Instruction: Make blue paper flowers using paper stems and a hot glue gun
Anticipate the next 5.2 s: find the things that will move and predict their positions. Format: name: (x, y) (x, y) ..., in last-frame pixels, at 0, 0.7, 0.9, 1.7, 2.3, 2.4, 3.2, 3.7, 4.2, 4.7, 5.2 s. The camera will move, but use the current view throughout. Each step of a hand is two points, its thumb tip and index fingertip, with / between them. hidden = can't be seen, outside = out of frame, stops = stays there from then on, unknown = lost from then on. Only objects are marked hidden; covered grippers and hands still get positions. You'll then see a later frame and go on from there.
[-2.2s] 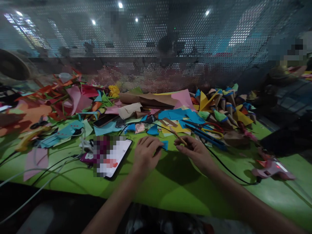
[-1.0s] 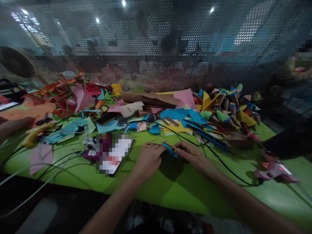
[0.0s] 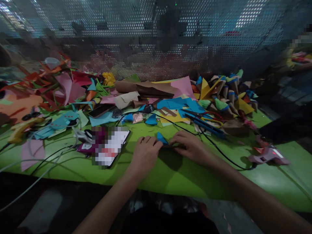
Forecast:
left hand: (158, 147)/(161, 147) (160, 148)/(165, 147) (161, 150)/(165, 148) (162, 144)/(165, 147) (162, 148)/(167, 147) (162, 150)/(166, 150) (162, 160)/(166, 149) (161, 154)/(166, 145) (156, 155)/(160, 144) (158, 151)/(161, 141) (158, 149)/(160, 138)
right hand: (175, 147)/(170, 147) (176, 148)/(174, 150) (176, 147)/(175, 148) (177, 146)/(172, 145) (175, 145)/(173, 146) (175, 146)/(174, 146) (175, 149)/(171, 148) (175, 147)/(170, 144) (173, 150)/(168, 146) (172, 150)/(164, 143) (169, 148)/(165, 139)

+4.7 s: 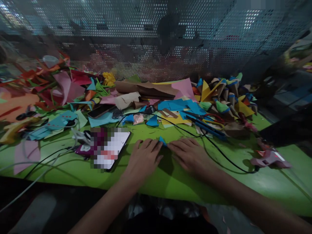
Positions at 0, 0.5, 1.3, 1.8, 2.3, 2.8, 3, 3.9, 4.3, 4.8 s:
small blue paper piece: (162, 142) (163, 141) (165, 136) (165, 138) (164, 139) (164, 135) (163, 137) (161, 139) (161, 141) (162, 137)
left hand: (160, 153)/(162, 143) (160, 151)/(161, 140) (164, 148)/(164, 137) (165, 150)/(164, 139) (165, 150)/(165, 138) (163, 150)/(164, 139) (162, 151)/(163, 140) (161, 150)/(163, 139) (161, 149)/(163, 139) (155, 149)/(158, 137)
right hand: (174, 152)/(166, 145) (171, 150)/(167, 141) (169, 150)/(166, 138) (169, 153)/(166, 140) (168, 153)/(166, 138) (169, 153)/(165, 139) (168, 154)/(165, 139) (168, 153)/(164, 139) (167, 153)/(163, 139) (170, 145)/(165, 135)

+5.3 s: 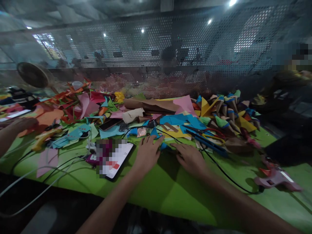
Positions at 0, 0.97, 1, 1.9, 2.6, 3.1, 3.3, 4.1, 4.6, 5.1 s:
small blue paper piece: (164, 146) (155, 134) (155, 134) (158, 135) (162, 133) (163, 133) (163, 134) (162, 132) (164, 133) (160, 131)
left hand: (158, 149)/(163, 138) (148, 131)/(150, 130) (149, 131)/(150, 130) (154, 135)/(158, 129) (158, 134)/(159, 130) (159, 135)/(157, 131) (158, 135)/(158, 126) (157, 128)/(158, 129) (159, 131)/(159, 131) (158, 131)/(158, 136)
right hand: (179, 153)/(171, 145) (167, 140)/(160, 131) (166, 139)/(159, 131) (166, 132)/(161, 128) (167, 132)/(164, 131) (166, 129)/(166, 130) (166, 130)/(166, 129) (165, 129)/(168, 132) (164, 129)/(168, 133) (161, 139)/(162, 131)

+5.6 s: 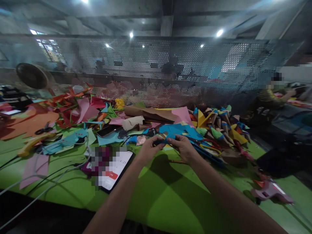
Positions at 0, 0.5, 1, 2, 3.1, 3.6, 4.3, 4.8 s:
left hand: (166, 144)/(164, 143) (165, 142)/(162, 142) (165, 143)/(163, 142) (164, 144)/(163, 145) (165, 144)/(164, 144) (165, 145)/(164, 145) (162, 139)/(161, 141) (159, 139)/(159, 133)
right hand: (167, 139)/(168, 141) (170, 135)/(173, 139) (170, 135)/(172, 137) (168, 136)/(171, 138) (169, 136)/(168, 138) (168, 137)/(170, 140) (165, 143)/(166, 138) (168, 137)/(167, 134)

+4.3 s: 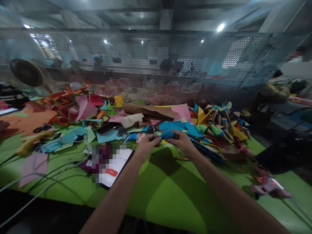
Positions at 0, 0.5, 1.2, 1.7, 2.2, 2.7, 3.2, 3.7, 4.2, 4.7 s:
small blue paper piece: (167, 135) (164, 137) (165, 140) (166, 141) (160, 138) (149, 134) (157, 140) (157, 140) (159, 141) (164, 141)
bunch of blue paper stems: (208, 151) (208, 151) (208, 151) (208, 151) (208, 151) (208, 151) (208, 151) (202, 143) (192, 132) (193, 134)
left hand: (162, 136)/(161, 138) (159, 136)/(159, 131) (160, 135)/(160, 139) (161, 136)/(162, 138) (155, 132)/(154, 135) (145, 129)/(142, 132) (154, 133)/(152, 134) (154, 133)/(152, 136) (155, 134)/(154, 137) (160, 136)/(161, 138)
right hand: (165, 141)/(166, 135) (168, 134)/(167, 131) (166, 137)/(169, 137) (166, 137)/(172, 139) (167, 135)/(169, 141) (184, 141)/(182, 138) (256, 175)/(253, 167) (216, 154)/(215, 149) (204, 135)/(206, 131) unknown

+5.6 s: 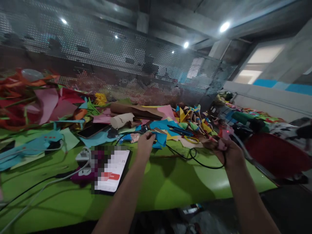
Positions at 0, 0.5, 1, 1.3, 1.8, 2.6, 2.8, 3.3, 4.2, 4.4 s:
small blue paper piece: (160, 140) (159, 140) (162, 142) (162, 142) (165, 144) (165, 144) (165, 144) (165, 142) stops
pink hot glue gun: (224, 138) (207, 114) (189, 130) (181, 136) (178, 138) stops
left hand: (156, 135)/(156, 136) (153, 135)/(154, 135) (155, 138)/(156, 138) (156, 138)/(156, 140) (159, 139)/(159, 142) (159, 139)/(160, 142) (159, 139)/(160, 142) (159, 138)/(159, 141) stops
right hand: (220, 139)/(222, 139) (202, 121)/(204, 120) (185, 137)/(182, 136) (181, 141)/(175, 140) (177, 144)/(171, 140) (177, 143)/(171, 141) (176, 144)/(171, 141) (178, 142)/(172, 139) stops

